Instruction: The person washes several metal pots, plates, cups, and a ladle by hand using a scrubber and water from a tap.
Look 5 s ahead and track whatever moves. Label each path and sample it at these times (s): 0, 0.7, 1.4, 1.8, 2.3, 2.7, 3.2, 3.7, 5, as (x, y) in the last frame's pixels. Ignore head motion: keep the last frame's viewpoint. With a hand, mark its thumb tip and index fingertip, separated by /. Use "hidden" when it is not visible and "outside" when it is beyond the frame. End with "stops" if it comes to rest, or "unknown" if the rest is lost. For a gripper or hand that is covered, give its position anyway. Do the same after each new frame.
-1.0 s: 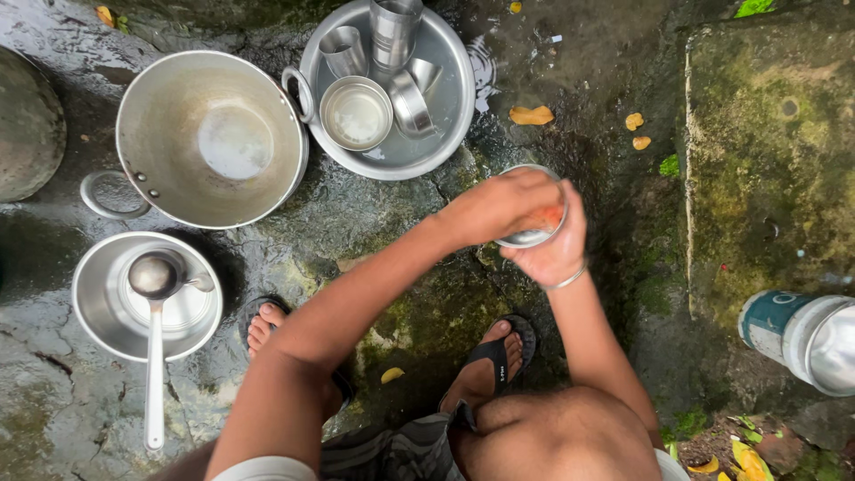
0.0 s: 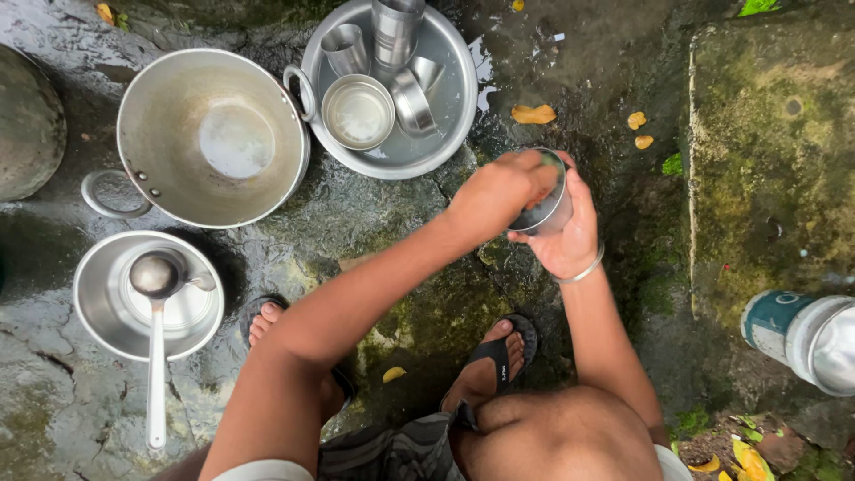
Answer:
small steel bowl: (538, 195) (532, 186) (538, 179) (529, 187) (525, 234) (443, 229) (318, 266) (189, 308) (192, 292)
small steel bowl: (413, 103) (413, 103) (413, 103) (413, 103) (413, 103) (413, 103) (413, 103) (414, 93) (392, 64)
orange and green scrubber: (541, 195) (553, 167) (541, 179) (514, 192) hidden hidden hidden hidden (480, 81)
left hand: (533, 201)/(547, 189) (533, 197)/(545, 183) (543, 200)/(546, 180) (545, 220)/(537, 189) (541, 261)/(535, 239) (449, 287)/(453, 218) (350, 279)/(333, 283) (233, 291)/(207, 301) (482, 81)/(475, 69)
right hand: (581, 171)/(546, 159) (573, 169)/(542, 147) (582, 172)/(555, 146) (567, 172)/(537, 156) (545, 178)/(536, 209) (449, 163)/(439, 178) (439, 79)/(444, 74) (455, 60)/(445, 65) (504, 30)/(466, 58)

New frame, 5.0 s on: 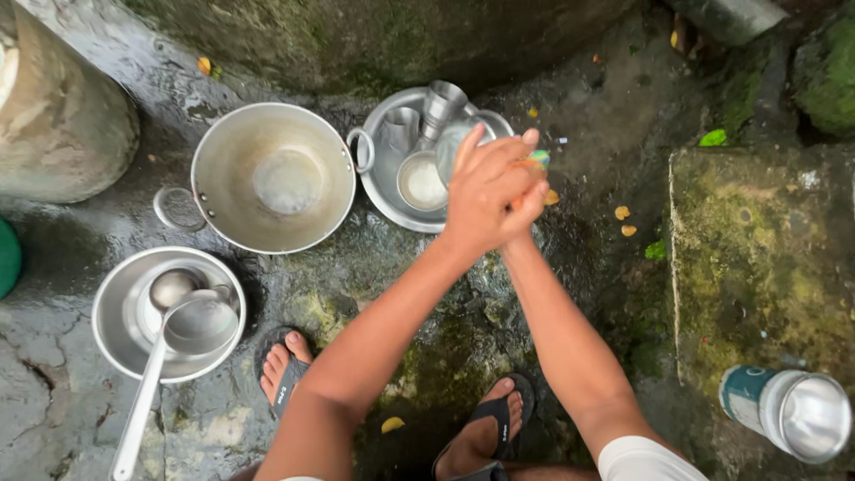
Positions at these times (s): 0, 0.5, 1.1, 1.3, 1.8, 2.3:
small steel bowl: (465, 151) (506, 141) (509, 178) (513, 162) (512, 170) (519, 165)
orange and green scrubber: (530, 174) (529, 162) (481, 119) (527, 186) (443, 145) (534, 169)
left hand: (532, 174)/(528, 165) (536, 173)/(532, 154) (498, 132)/(494, 116) (537, 190)/(534, 171) (470, 139)/(458, 130) (526, 177)/(537, 159)
right hand: (532, 144)/(501, 158) (565, 141)/(526, 156) (557, 162)/(517, 151) (560, 160)/(519, 165) (553, 158)/(516, 154) (567, 155)/(508, 144)

